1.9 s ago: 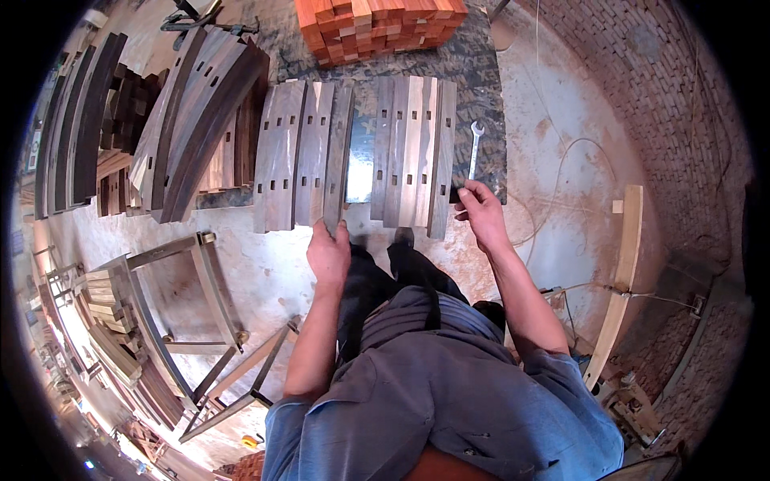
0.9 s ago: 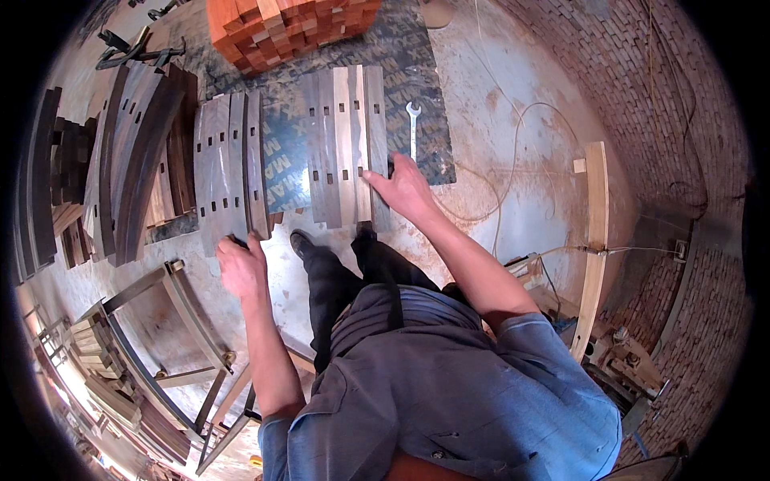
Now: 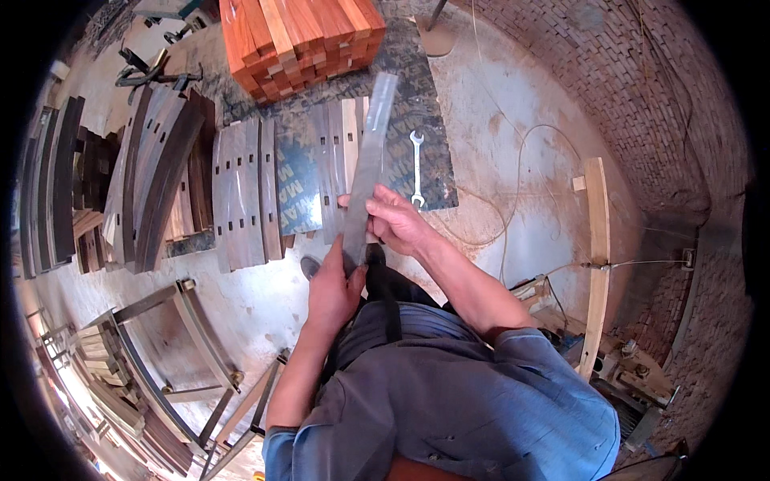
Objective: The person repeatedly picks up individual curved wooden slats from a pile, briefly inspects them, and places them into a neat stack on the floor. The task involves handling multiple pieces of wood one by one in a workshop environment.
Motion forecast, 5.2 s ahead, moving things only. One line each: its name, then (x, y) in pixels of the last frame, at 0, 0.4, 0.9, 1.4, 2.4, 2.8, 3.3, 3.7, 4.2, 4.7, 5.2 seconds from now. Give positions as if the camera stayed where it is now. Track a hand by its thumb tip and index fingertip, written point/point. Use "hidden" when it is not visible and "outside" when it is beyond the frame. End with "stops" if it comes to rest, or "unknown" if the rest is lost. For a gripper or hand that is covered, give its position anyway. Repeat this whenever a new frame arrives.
gray slotted wooden slat: (367, 168) (330, 183) (262, 163) (39, 183) (60, 179) stops
dark brown slotted wooden slat: (337, 162) (337, 162) (337, 162) (337, 162) (337, 162) (336, 172) (327, 177) (327, 177) (251, 177) (228, 193) (229, 200)
tan slotted wooden slat: (350, 147) (350, 147) (350, 147) (350, 147) (350, 147) (350, 147) (350, 147) (350, 147) (350, 147) (350, 147) (347, 174)
left hand: (362, 271)/(343, 242) (324, 277)/(324, 254) (267, 264)/(254, 250) (48, 243)/(38, 247) (332, 253)/(320, 228) (342, 244)/(330, 243) (315, 240)/(329, 244) (328, 226)/(335, 233) (265, 243)/(253, 243) (244, 252)/(224, 248) (340, 228)/(343, 228)
right hand: (367, 200)/(352, 188) (332, 200)/(323, 192) (286, 216)/(282, 189) (378, 202)/(374, 196) (396, 233)/(399, 226) (411, 238)/(412, 232) (415, 227)/(414, 223) (414, 226)/(412, 223) (406, 227)/(406, 222) (370, 250)/(360, 248) (366, 244)/(349, 247)

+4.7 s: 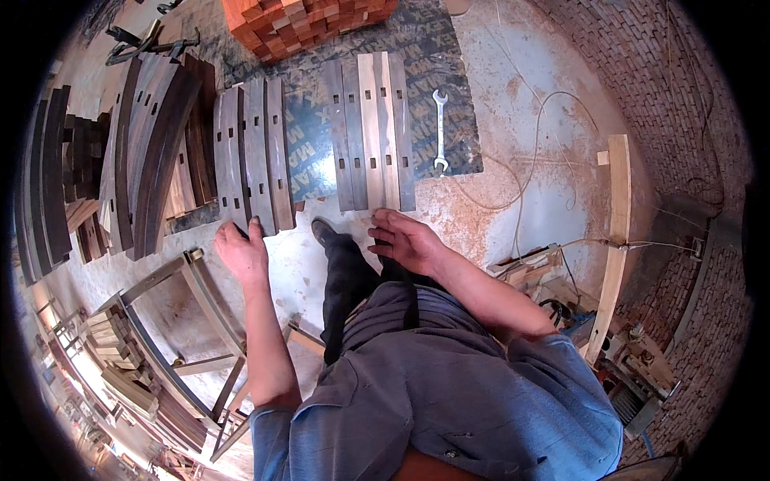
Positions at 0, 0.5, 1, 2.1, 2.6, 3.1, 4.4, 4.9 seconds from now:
tan slotted wooden slat: (371, 130) (364, 136) (350, 141) (373, 159) (357, 161) (318, 155) (32, 177) (47, 179)
left hand: (252, 223)/(230, 220) (356, 194)/(359, 193) (349, 214)/(328, 208) (317, 265)/(297, 246) (306, 262)/(279, 251) (256, 262)/(274, 245) (43, 212)/(38, 225) unknown
right hand: (389, 217)/(377, 214) (386, 212)/(367, 215) (408, 206)/(393, 212) (418, 130)/(360, 129) (400, 116)/(348, 132) (325, 138)/(309, 132) (404, 161)/(397, 160) (434, 185)/(432, 179)

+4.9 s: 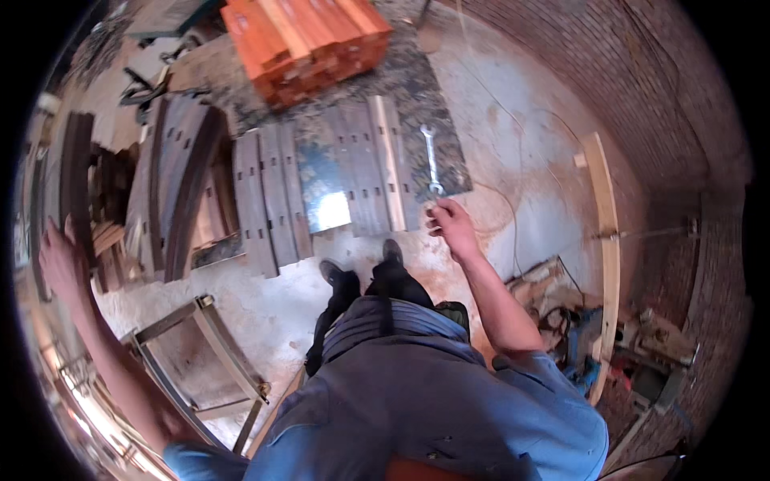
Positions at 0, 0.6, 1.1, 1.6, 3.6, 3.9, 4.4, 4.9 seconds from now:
pale-striped slotted wooden slat: (387, 164) (387, 164) (367, 169) (361, 155) (82, 188) stops
brown slotted wooden slat: (401, 162) (401, 162) (401, 162) (401, 162) (401, 162) (400, 162) (391, 169) (381, 164)
left hand: (66, 221)/(49, 218) (406, 220)/(383, 200) (379, 219)/(375, 209) (371, 218)/(375, 224) (62, 248)/(57, 233) (272, 251)/(270, 239) (387, 242)/(385, 230) (378, 243)/(375, 229)
right hand: (435, 208)/(433, 204) (425, 226)/(425, 225) (437, 228)/(435, 225) (431, 214)/(427, 212) (403, 196)/(421, 186) (399, 196)/(410, 190) (396, 197)/(382, 194) (380, 196)/(369, 194)

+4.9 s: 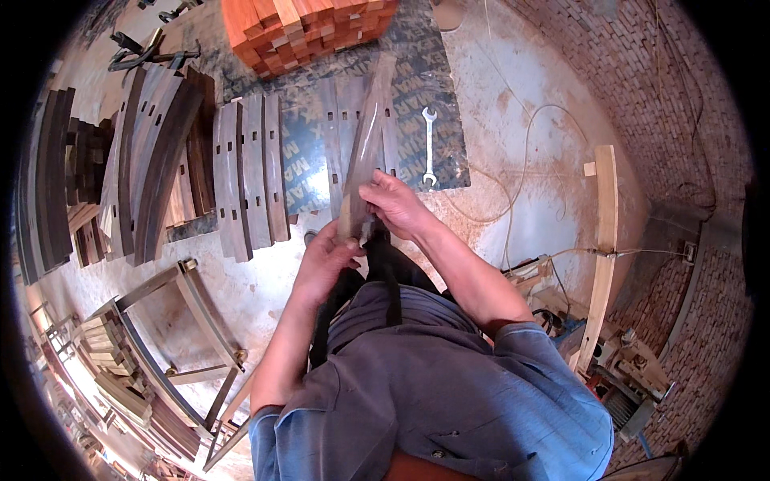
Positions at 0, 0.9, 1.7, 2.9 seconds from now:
brown slotted wooden slat: (366, 148) (293, 165) (273, 168) (271, 169)
gray slotted wooden slat: (331, 147) (331, 147) (331, 147) (328, 176)
left hand: (354, 237)/(353, 219) (303, 240)/(309, 241) (282, 244)/(297, 246) (337, 249)/(336, 243)
right hand: (361, 184)/(350, 180) (300, 197)/(305, 182) (282, 203)/(285, 181) (328, 188)/(331, 193)

